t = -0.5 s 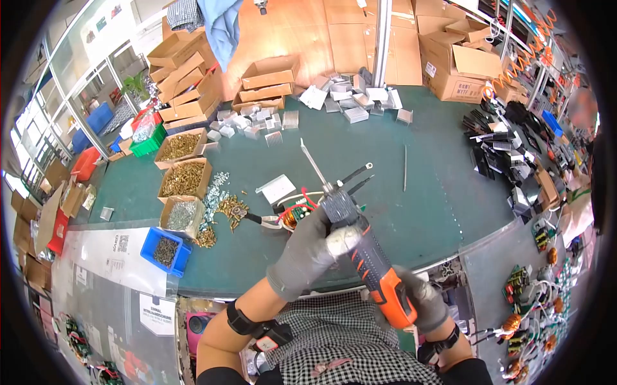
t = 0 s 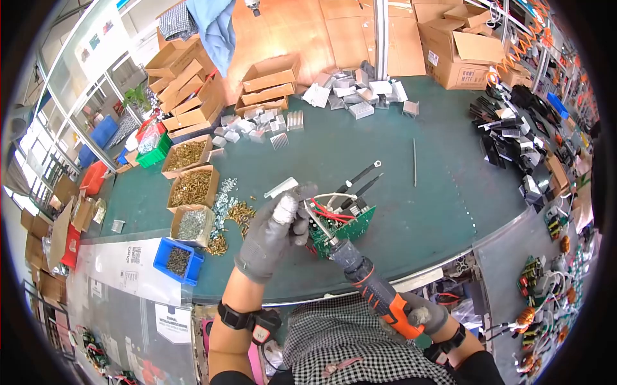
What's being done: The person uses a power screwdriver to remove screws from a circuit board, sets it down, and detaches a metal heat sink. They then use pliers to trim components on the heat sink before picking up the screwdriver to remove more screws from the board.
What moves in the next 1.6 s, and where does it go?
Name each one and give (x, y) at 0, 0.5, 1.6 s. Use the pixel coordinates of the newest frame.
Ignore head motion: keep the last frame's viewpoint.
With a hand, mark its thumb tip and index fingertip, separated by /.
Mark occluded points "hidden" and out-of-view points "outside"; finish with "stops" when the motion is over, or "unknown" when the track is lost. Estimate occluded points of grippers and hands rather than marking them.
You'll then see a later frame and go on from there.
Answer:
orange and black power screwdriver: (371, 284) (361, 278) (420, 256)
silver metal heat sink: (281, 189) (291, 187) (272, 165)
left hand: (290, 196)/(311, 199) (292, 201)/(304, 201) (274, 166)/(268, 151)
right hand: (414, 317)/(375, 306) (386, 329)/(379, 303) (445, 300)/(412, 283)

